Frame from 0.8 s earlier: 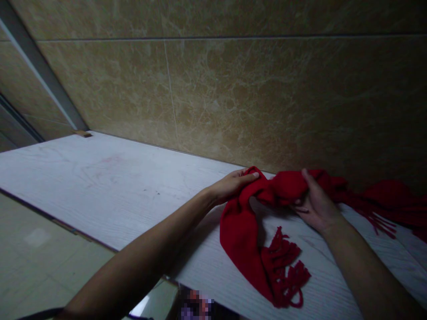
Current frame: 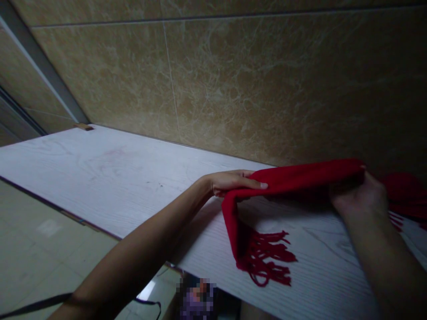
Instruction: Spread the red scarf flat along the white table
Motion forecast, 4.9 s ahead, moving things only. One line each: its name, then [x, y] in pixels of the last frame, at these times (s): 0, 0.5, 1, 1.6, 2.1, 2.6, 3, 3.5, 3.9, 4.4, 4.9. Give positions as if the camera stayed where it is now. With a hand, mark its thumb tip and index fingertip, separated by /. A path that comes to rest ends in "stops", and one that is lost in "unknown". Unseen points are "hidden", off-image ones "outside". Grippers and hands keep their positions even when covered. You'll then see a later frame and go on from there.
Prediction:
red fringed scarf: [297, 179] [280, 180] [270, 175] [283, 179] [292, 179] [286, 174] [269, 180] [275, 181] [269, 178] stops
left hand: [275, 190]/[270, 191] [250, 152]/[255, 163] [254, 153]/[262, 160] [280, 188]/[275, 203] [259, 190]/[260, 192] [260, 184]/[257, 173] [256, 178]/[259, 176] [267, 181]/[269, 172] [261, 182]/[257, 184] [259, 184]/[254, 184] [258, 188]/[259, 189]
right hand: [354, 167]/[358, 163] [321, 163]/[308, 167] [286, 175]/[258, 197] [289, 161]/[299, 173] [345, 154]/[316, 152] [315, 157]/[307, 159] [275, 180]/[274, 170] [258, 189]/[261, 183] [264, 182]/[266, 177] [264, 182]/[266, 173] [271, 177]/[277, 168]

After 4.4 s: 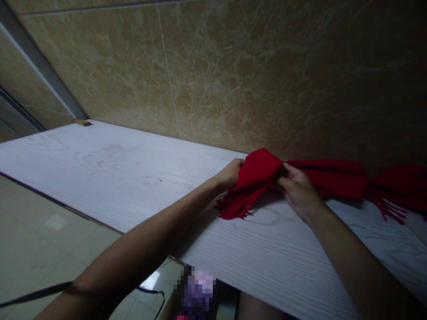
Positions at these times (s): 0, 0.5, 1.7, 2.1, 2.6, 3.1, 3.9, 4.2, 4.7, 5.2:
red fringed scarf: [269, 172] [268, 171] [269, 174] [268, 170] [263, 169] [274, 171] [283, 171] [288, 167] [287, 176] [273, 181]
left hand: [259, 177]/[254, 178] [258, 182]/[259, 183] [261, 179]/[261, 179] [262, 171]/[265, 167] unknown
right hand: [264, 175]/[266, 166] [271, 170]/[277, 161] [275, 164]/[272, 169] [278, 161]/[267, 164] [263, 177]/[273, 181] [285, 165]/[281, 159] unknown

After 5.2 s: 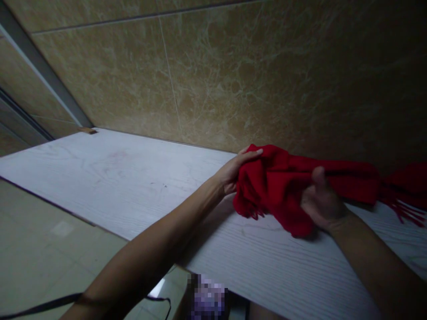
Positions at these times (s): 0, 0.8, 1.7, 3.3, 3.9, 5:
red fringed scarf: [282, 185] [283, 188] [283, 198] [286, 193] [276, 200] [280, 205]
left hand: [263, 153]/[270, 148] [257, 158]/[260, 144] [273, 187]/[281, 179] [271, 158]/[285, 160] [258, 152]/[268, 150] [274, 169]/[274, 155]
right hand: [306, 164]/[273, 164] [289, 168]/[289, 162] [283, 181]/[290, 176] [304, 173]/[305, 167] [284, 179]/[258, 176] [275, 172]/[274, 169]

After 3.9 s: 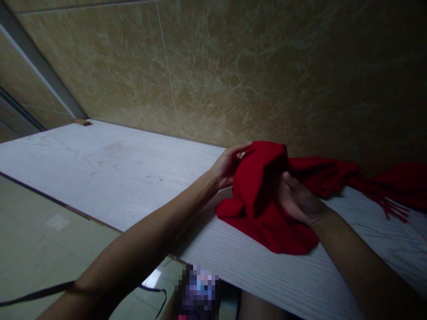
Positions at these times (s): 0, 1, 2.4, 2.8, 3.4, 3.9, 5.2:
red fringed scarf: [270, 195] [274, 200] [278, 190] [273, 196] [266, 187] [270, 191] [269, 199]
left hand: [254, 147]/[264, 146] [270, 164]/[270, 151] [260, 150]/[275, 168] [257, 153]/[272, 166] [233, 139]/[247, 140] [254, 154]/[260, 144] [257, 154]/[258, 158]
right hand: [279, 173]/[254, 171] [271, 167]/[270, 164] unknown

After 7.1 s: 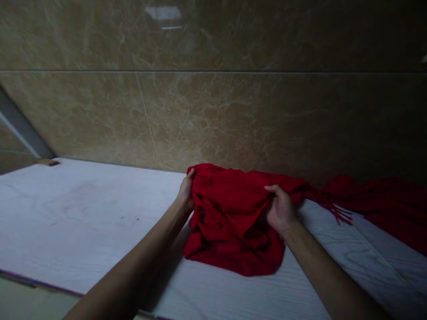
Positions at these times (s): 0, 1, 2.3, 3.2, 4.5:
red fringed scarf: [237, 215] [237, 220] [236, 216] [243, 220] [241, 226]
left hand: [198, 171]/[207, 166] [204, 163]/[225, 166] [197, 171]/[202, 168] [236, 192]/[243, 197] [228, 180]/[224, 168]
right hand: [261, 187]/[254, 179] [256, 181]/[241, 185] [263, 183]/[260, 177] [266, 188]/[259, 179] [242, 205]/[235, 197]

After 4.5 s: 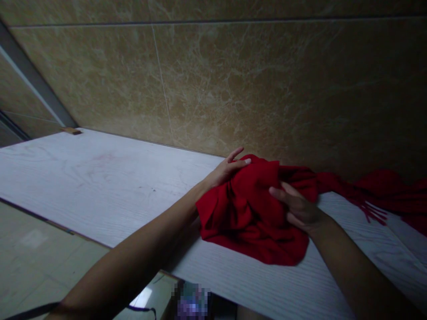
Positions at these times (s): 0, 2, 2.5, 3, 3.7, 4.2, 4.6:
red fringed scarf: [259, 209] [273, 204] [269, 201] [268, 206] [254, 200] [253, 203] [253, 204]
left hand: [249, 161]/[243, 149] [254, 187]/[263, 177] [243, 160]/[254, 163] [263, 176]/[273, 189] [236, 145]/[244, 144] [230, 141]/[245, 142] [237, 145]/[250, 144]
right hand: [266, 188]/[255, 179] [313, 161]/[308, 156] unknown

